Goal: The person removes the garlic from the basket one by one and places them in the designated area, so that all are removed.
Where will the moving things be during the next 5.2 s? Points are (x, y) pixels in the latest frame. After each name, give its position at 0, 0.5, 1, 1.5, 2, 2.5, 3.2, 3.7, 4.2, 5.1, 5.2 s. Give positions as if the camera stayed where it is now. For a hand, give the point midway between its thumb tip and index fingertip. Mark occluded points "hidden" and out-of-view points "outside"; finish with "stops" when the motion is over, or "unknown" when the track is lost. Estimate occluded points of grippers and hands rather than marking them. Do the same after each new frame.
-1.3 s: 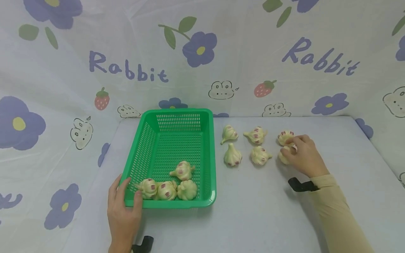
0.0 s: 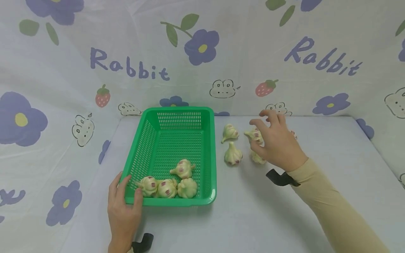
white garlic bulb with purple marks: (184, 169) (184, 169) (184, 169) (184, 169) (182, 171) (184, 169) (180, 161) (183, 153) (197, 152) (234, 157) (236, 160)
right hand: (251, 131) (208, 145) (188, 162) (186, 170) (182, 172) (190, 173) (185, 162) (187, 155) (200, 154) (235, 160) (237, 162)

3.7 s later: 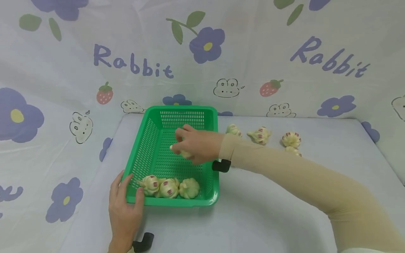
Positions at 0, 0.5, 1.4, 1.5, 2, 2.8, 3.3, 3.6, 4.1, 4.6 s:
white garlic bulb with purple marks: (186, 151) (201, 151) (239, 156) (241, 160) (240, 179) (237, 182) (238, 183) (238, 187) stops
right hand: (190, 154) (203, 153) (238, 159) (240, 162) (235, 178) (234, 182) (235, 178) (238, 168) (215, 164) (182, 165)

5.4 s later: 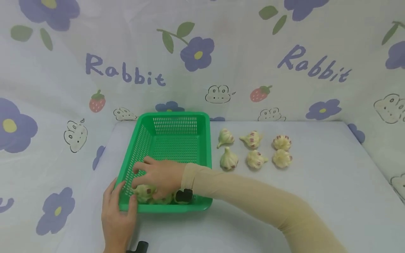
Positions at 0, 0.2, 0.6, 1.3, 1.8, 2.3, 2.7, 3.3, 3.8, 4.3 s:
white garlic bulb with purple marks: (143, 193) (143, 193) (144, 195) (143, 195) (145, 189) (145, 176) (150, 170) (188, 165) (228, 166) (261, 169)
right hand: (153, 187) (152, 190) (149, 193) (152, 194) (154, 189) (154, 177) (160, 171) (196, 168) (229, 170) (257, 170)

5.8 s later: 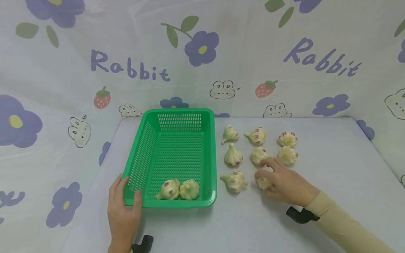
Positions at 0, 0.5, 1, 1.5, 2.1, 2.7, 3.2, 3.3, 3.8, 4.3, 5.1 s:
white garlic bulb with purple marks: (190, 190) (190, 190) (190, 190) (190, 190) (190, 190) (188, 192) (187, 192) (187, 192) (183, 187) (179, 181) (183, 166)
right hand: (258, 177) (251, 164) (234, 164) (208, 165) (187, 174) (186, 184) (188, 188) (188, 188) (186, 184) (185, 180) (189, 167)

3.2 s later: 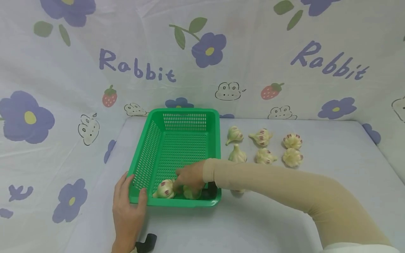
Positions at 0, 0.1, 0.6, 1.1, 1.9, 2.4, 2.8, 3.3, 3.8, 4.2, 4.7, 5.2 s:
white garlic bulb with purple marks: (192, 190) (192, 190) (189, 185) (184, 179) (189, 164) (215, 160) (240, 161) (270, 161) (303, 166) (305, 174) (300, 180) (299, 180)
right hand: (193, 188) (192, 188) (190, 184) (189, 180) (195, 166) (215, 162) (236, 164) (264, 162) (292, 166) (294, 174) (290, 179) (289, 179)

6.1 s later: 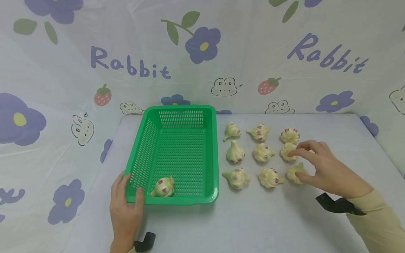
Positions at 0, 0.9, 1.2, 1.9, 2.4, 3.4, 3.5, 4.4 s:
white garlic bulb with purple marks: (164, 187) (164, 187) (164, 187) (164, 187) (161, 188) (160, 178) (161, 175) (186, 165)
right hand: (287, 163) (213, 163) (192, 168) (162, 179) (165, 188) (167, 175) (168, 173) (189, 165)

